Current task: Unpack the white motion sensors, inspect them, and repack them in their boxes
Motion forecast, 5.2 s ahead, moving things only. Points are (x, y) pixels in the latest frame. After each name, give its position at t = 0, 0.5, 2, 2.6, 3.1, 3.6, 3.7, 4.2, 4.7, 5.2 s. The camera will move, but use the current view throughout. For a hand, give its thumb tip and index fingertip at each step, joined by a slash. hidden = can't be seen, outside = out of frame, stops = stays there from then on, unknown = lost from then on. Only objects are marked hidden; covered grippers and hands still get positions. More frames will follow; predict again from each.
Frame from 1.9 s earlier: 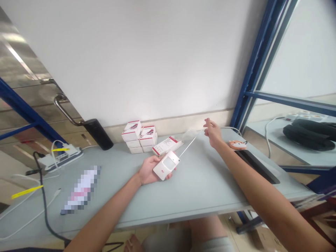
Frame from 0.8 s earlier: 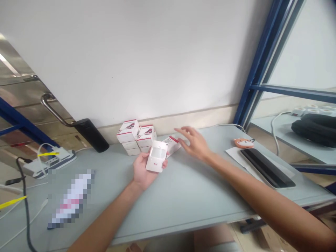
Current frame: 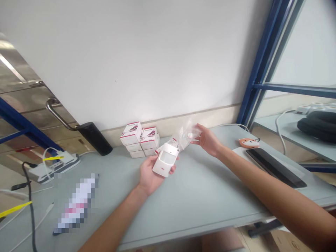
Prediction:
white motion sensor: (165, 160) (167, 160) (164, 165) (173, 169) (170, 165) (168, 162) (169, 163) (176, 160) (176, 152) (178, 154)
clear plastic bag: (187, 134) (185, 141) (192, 152) (190, 149) (188, 137) (179, 135) (180, 136) (178, 142) (173, 143) (178, 150)
left hand: (161, 155)/(172, 152) (161, 155)/(172, 150) (163, 156)/(174, 158) (171, 161)/(182, 162) (167, 156)/(175, 148) (163, 155)/(167, 149) (164, 156)/(169, 151) (171, 162)/(171, 157) (175, 158)/(174, 151) (181, 166)/(177, 156)
right hand: (196, 124)/(190, 128) (185, 137)/(185, 138) (193, 146)/(191, 144) (193, 139)/(194, 143) (200, 120)/(189, 126) (177, 145)/(169, 144) (175, 147)/(169, 150) (176, 153)/(176, 151) (177, 159)/(176, 153) (180, 168)/(175, 154)

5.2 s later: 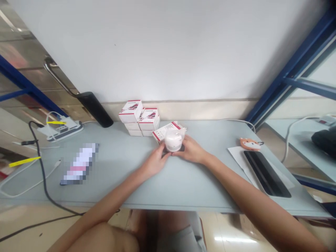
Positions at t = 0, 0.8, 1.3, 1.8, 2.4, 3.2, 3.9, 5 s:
white motion sensor: (173, 141) (169, 129) (170, 128) (169, 127) (175, 136) (176, 143) (170, 131) (193, 122)
clear plastic bag: (174, 137) (168, 127) (169, 127) (169, 128) (174, 136) (176, 143) (170, 131) (193, 122)
white and red sensor box: (163, 132) (163, 132) (163, 132) (163, 132) (163, 132) (163, 132) (163, 132) (173, 138)
left hand: (173, 154)/(171, 143) (177, 134)/(168, 129) (176, 130)/(168, 125) (173, 136)/(160, 121) (175, 140)/(168, 132) (172, 133)/(176, 130) (158, 125)/(165, 138) (169, 137)/(169, 130)
right hand: (172, 155)/(170, 141) (178, 135)/(175, 129) (179, 130)/(179, 127) (182, 131)/(183, 130) (186, 130)/(189, 129) (186, 128)/(189, 135) (181, 130)/(184, 136) (183, 129)/(203, 113)

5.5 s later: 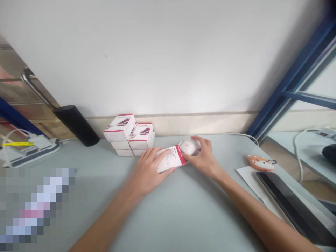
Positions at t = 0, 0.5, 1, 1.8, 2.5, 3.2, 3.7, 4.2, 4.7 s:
white and red sensor box: (170, 158) (166, 156) (167, 157) (167, 155) (170, 168) (173, 169) (169, 155) (168, 152) (135, 128)
left hand: (172, 165)/(171, 151) (170, 162)/(168, 150) (173, 163)/(170, 150) (169, 160)/(159, 143) (174, 170)/(166, 158) (175, 171)/(173, 159) (161, 153)/(153, 144) (108, 134)/(114, 131) (107, 138)/(111, 132)
right hand: (182, 154)/(191, 139) (184, 150)/(187, 137) (181, 157)/(177, 145) (186, 154)/(182, 143) (175, 169)/(172, 154) (183, 167)/(180, 167) (175, 164)/(181, 141) (176, 158)/(174, 147) (138, 146)/(133, 128)

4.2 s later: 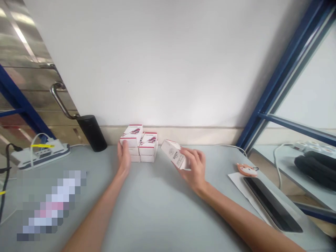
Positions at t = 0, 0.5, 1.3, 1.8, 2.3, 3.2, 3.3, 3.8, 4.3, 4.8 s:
white and red sensor box: (175, 154) (149, 135) (149, 135) (149, 135) (148, 135) (149, 136) (149, 136) (148, 136) (149, 134) (164, 134)
white and red sensor box: (132, 135) (132, 135) (132, 135) (132, 135) (132, 135) (132, 135) (132, 135) (132, 135) (133, 134) (149, 135)
stack of white and red boxes: (140, 153) (140, 153) (140, 153) (140, 153) (140, 153) (140, 153) (140, 153) (140, 153) (141, 152) (156, 152)
left hand: (125, 139)/(128, 138) (123, 143)/(124, 139) (124, 144)/(123, 140) (124, 145)/(120, 140) unknown
right hand: (180, 161)/(179, 151) (149, 150)/(147, 135) (153, 153)/(149, 139) (153, 153)/(149, 139) (154, 153)/(150, 140) (155, 153)/(150, 140) (155, 153)/(150, 140) (154, 153)/(150, 140) (155, 151)/(155, 135) (172, 141)/(172, 134)

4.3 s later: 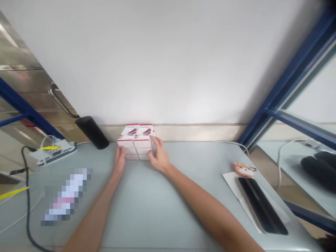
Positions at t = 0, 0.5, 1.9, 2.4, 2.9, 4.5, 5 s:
white and red sensor box: (144, 135) (159, 135) (215, 134) (218, 133) (215, 134) stops
white and red sensor box: (128, 135) (144, 137) (198, 132) stops
stack of white and red boxes: (137, 153) (152, 153) (205, 147) (205, 146) (204, 148) stops
left hand: (123, 146)/(125, 140) (142, 154)/(139, 142) unknown
right hand: (150, 152)/(150, 136) (166, 143)/(167, 134) (225, 144)/(220, 140) (224, 144)/(221, 140) (223, 140)/(222, 140) (223, 145)/(222, 141) (224, 145)/(222, 142)

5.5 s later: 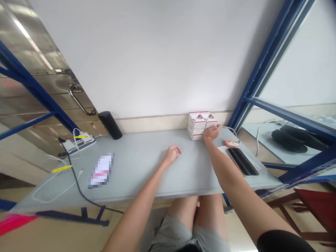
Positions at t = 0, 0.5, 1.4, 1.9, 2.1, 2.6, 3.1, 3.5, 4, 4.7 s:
white and red sensor box: (197, 119) (197, 119) (197, 119) (195, 120) (191, 120) (174, 133) (170, 136) (175, 139) (175, 138) (169, 134)
left hand: (182, 149)/(181, 148) (179, 155)/(181, 153) (181, 157)/(184, 155) (178, 154)/(182, 150) (177, 150)/(179, 146) (169, 133)/(176, 135) (174, 140)/(167, 131) (176, 143)/(170, 131) (175, 143)/(174, 134) (167, 139)/(165, 129)
right hand: (215, 127)/(214, 125) (215, 127)/(214, 126) (216, 127)/(216, 124) (187, 126)/(190, 119) (185, 129)/(187, 120) (178, 132)/(177, 129) (172, 137)/(171, 130) (184, 126)/(182, 126) (183, 129)/(179, 128) (176, 134)/(175, 134)

